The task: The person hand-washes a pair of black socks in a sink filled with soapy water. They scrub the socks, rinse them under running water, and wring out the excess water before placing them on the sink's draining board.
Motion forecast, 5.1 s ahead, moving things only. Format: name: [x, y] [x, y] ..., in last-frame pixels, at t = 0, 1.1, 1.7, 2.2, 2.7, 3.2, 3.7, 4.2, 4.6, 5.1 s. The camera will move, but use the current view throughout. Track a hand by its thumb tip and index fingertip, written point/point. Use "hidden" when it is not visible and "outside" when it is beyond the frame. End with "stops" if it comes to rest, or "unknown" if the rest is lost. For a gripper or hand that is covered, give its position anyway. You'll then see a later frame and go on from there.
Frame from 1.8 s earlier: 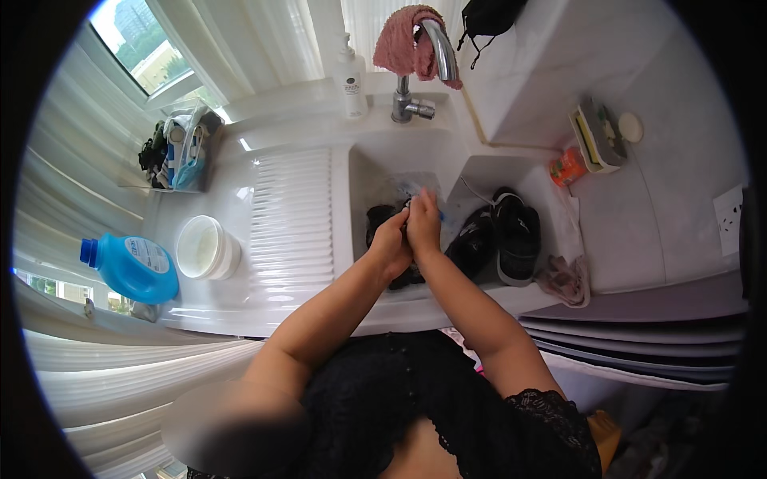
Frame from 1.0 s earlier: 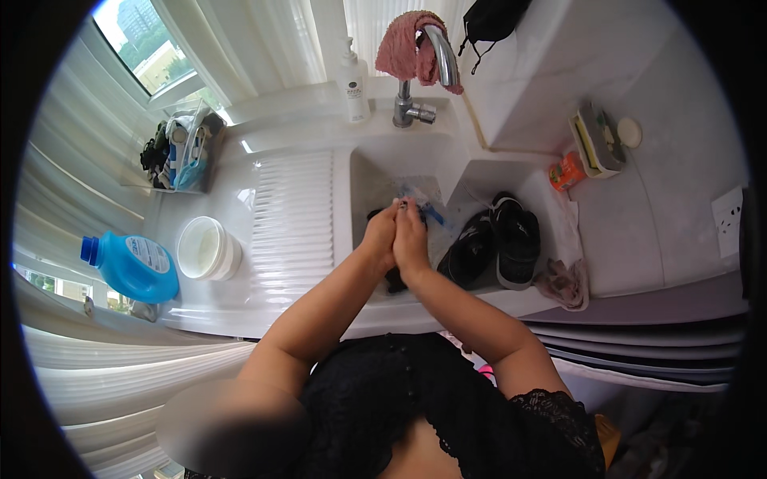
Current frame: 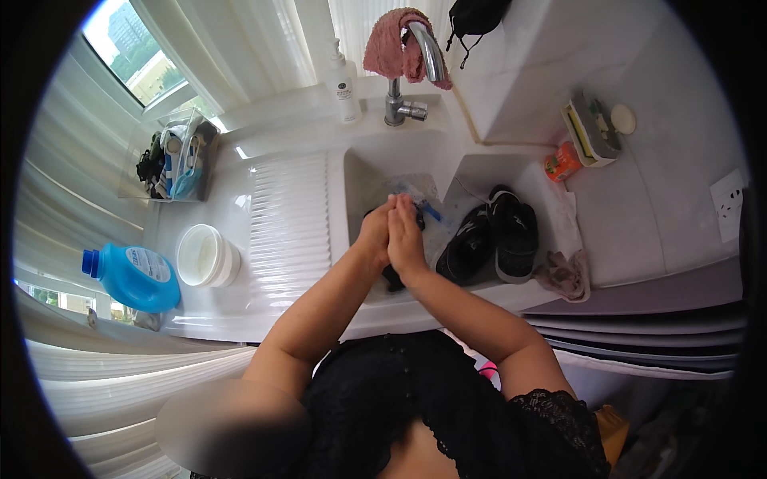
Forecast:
black and white sock bundle: hidden [395, 208] [398, 205] [392, 197] [382, 194] [383, 198] [397, 205] [407, 226] [404, 226] hidden
left hand: [388, 196]/[407, 196] [388, 177]/[399, 187] [390, 166]/[395, 186] unknown
right hand: [392, 213]/[398, 198] [442, 182]/[435, 180] [441, 180]/[427, 183] [387, 191]/[390, 183] [381, 203]/[378, 193] [387, 187]/[388, 179] [393, 213]/[401, 198] [411, 197]/[416, 185] [412, 206]/[416, 194] [390, 219]/[393, 197]

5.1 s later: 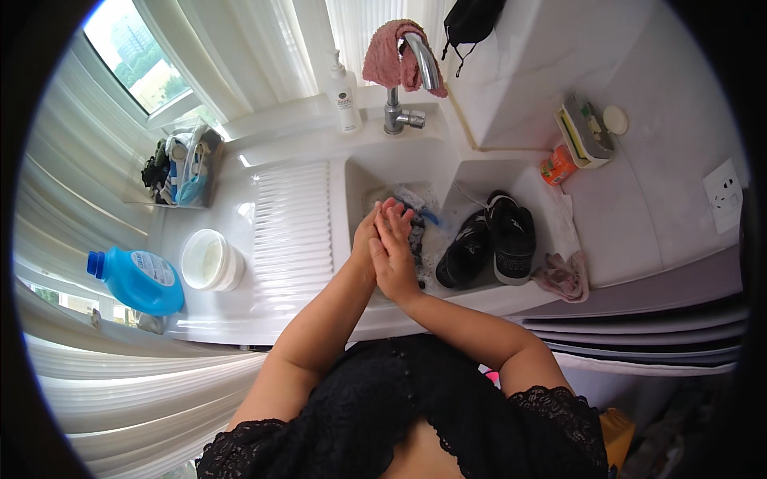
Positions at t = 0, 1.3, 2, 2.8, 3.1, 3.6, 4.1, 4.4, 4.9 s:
black and white sock bundle: hidden [399, 223] [395, 233] [385, 226] [388, 236] [394, 235] [400, 233] [395, 239] [393, 232]
left hand: [380, 205]/[398, 202] [395, 211]/[415, 207] [396, 206]/[415, 205] [385, 205]/[404, 199] [382, 205]/[401, 202] [379, 208]/[391, 200] [401, 200]/[416, 199] [396, 204]/[409, 200] [392, 202]/[410, 199]
right hand: [390, 224]/[393, 203] [409, 203]/[419, 183] [397, 204]/[409, 183] [386, 226]/[390, 203] [390, 211]/[400, 190] [376, 231]/[384, 210] [400, 192]/[410, 177] [396, 199]/[403, 180] [396, 205]/[404, 184]

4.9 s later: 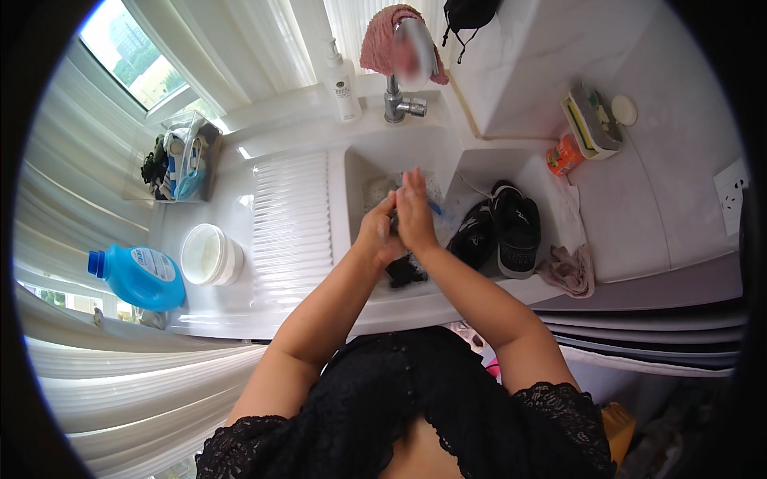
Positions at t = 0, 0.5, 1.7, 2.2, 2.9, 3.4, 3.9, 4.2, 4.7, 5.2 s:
black and white sock bundle: [394, 223] hidden [393, 221] [404, 222] [413, 223] [401, 219] [401, 217] stops
left hand: [392, 193]/[410, 190] [379, 194]/[398, 187] [391, 201]/[412, 194] [381, 196]/[400, 190] [368, 222]/[388, 226] [371, 214]/[392, 217] [379, 192]/[396, 186] [377, 195]/[401, 188] [389, 198]/[407, 190] [379, 202]/[400, 196]
right hand: [397, 195]/[405, 174] [373, 230]/[377, 198] [390, 199]/[398, 171] [375, 232]/[374, 199] [433, 232]/[433, 226] [402, 213]/[394, 201] [377, 211]/[380, 185] [377, 220]/[377, 194] [395, 201]/[399, 178] [394, 203]/[402, 183]

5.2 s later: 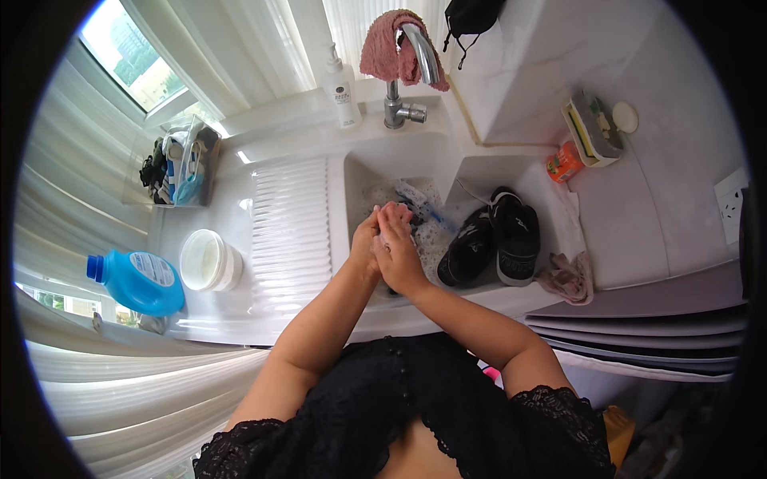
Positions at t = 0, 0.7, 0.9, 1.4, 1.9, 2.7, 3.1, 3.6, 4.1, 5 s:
black and white sock bundle: [404, 218] [409, 219] [397, 219] [399, 227] [391, 239] [405, 235] [402, 220] [402, 224] [403, 223] [402, 237]
left hand: [379, 208]/[399, 202] [389, 208]/[405, 207] [375, 203]/[390, 207] [384, 207]/[398, 215] [388, 209]/[400, 220] [397, 208]/[408, 215] [369, 197]/[397, 209] [381, 195]/[394, 207] [384, 192]/[394, 206] [391, 203]/[404, 215]
right hand: [394, 209]/[402, 188] [429, 194]/[427, 187] [417, 208]/[416, 197] [399, 207]/[408, 221] [391, 218]/[397, 227] [406, 203]/[409, 214] [426, 195]/[421, 205] [414, 206]/[418, 212] [425, 203]/[406, 210] [393, 207]/[401, 218]

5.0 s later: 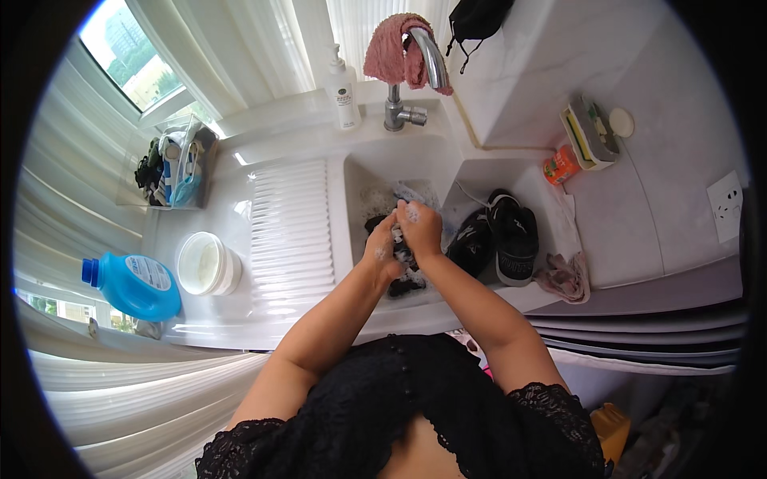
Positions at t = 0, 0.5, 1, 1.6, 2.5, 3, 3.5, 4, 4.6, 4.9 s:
black and white sock bundle: [400, 239] [409, 238] [413, 219] [380, 219] [403, 219] [392, 218] [391, 224] [388, 222] [400, 215] [377, 235]
left hand: [391, 206]/[404, 218] [422, 221]/[411, 230] [388, 218]/[404, 225] [367, 196]/[394, 199] [400, 190]/[417, 197] [377, 188]/[397, 195] [382, 206]/[393, 216] [383, 197]/[397, 207] [382, 189]/[394, 197] [388, 204]/[405, 210]
right hand: [393, 210]/[401, 221] [421, 208]/[403, 217] [431, 198]/[423, 206] [373, 229]/[386, 228] [408, 178]/[401, 189] [394, 202]/[406, 208] [380, 215]/[390, 216] [388, 207]/[395, 213] [421, 183]/[406, 196] [381, 211]/[392, 217]

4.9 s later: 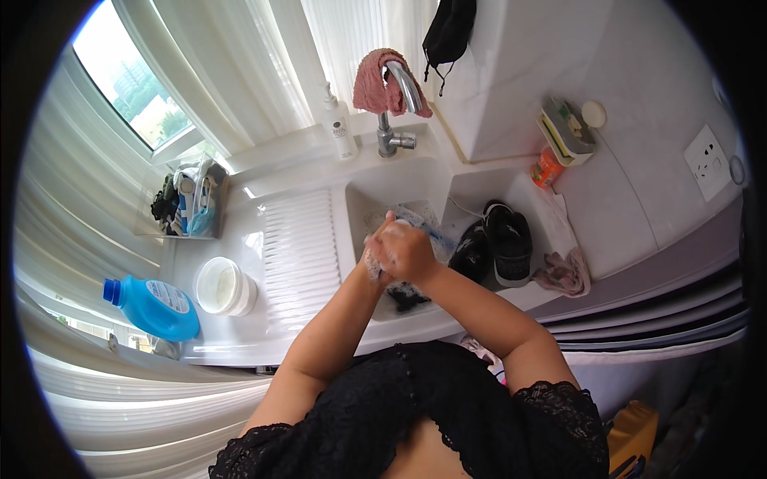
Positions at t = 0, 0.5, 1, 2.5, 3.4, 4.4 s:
black and white sock bundle: [382, 249] [388, 244] [385, 244] [403, 243] [402, 232] [383, 253]
left hand: [391, 221]/[408, 226] [387, 213]/[396, 223] [383, 217]/[397, 223] [392, 217]/[407, 223] [395, 226]/[393, 219] [378, 231]/[392, 236]
right hand: [383, 226]/[394, 231] [391, 215]/[398, 226] [388, 217]/[394, 227] [391, 215]/[400, 222] [407, 202]/[392, 215] [367, 251]/[379, 254]

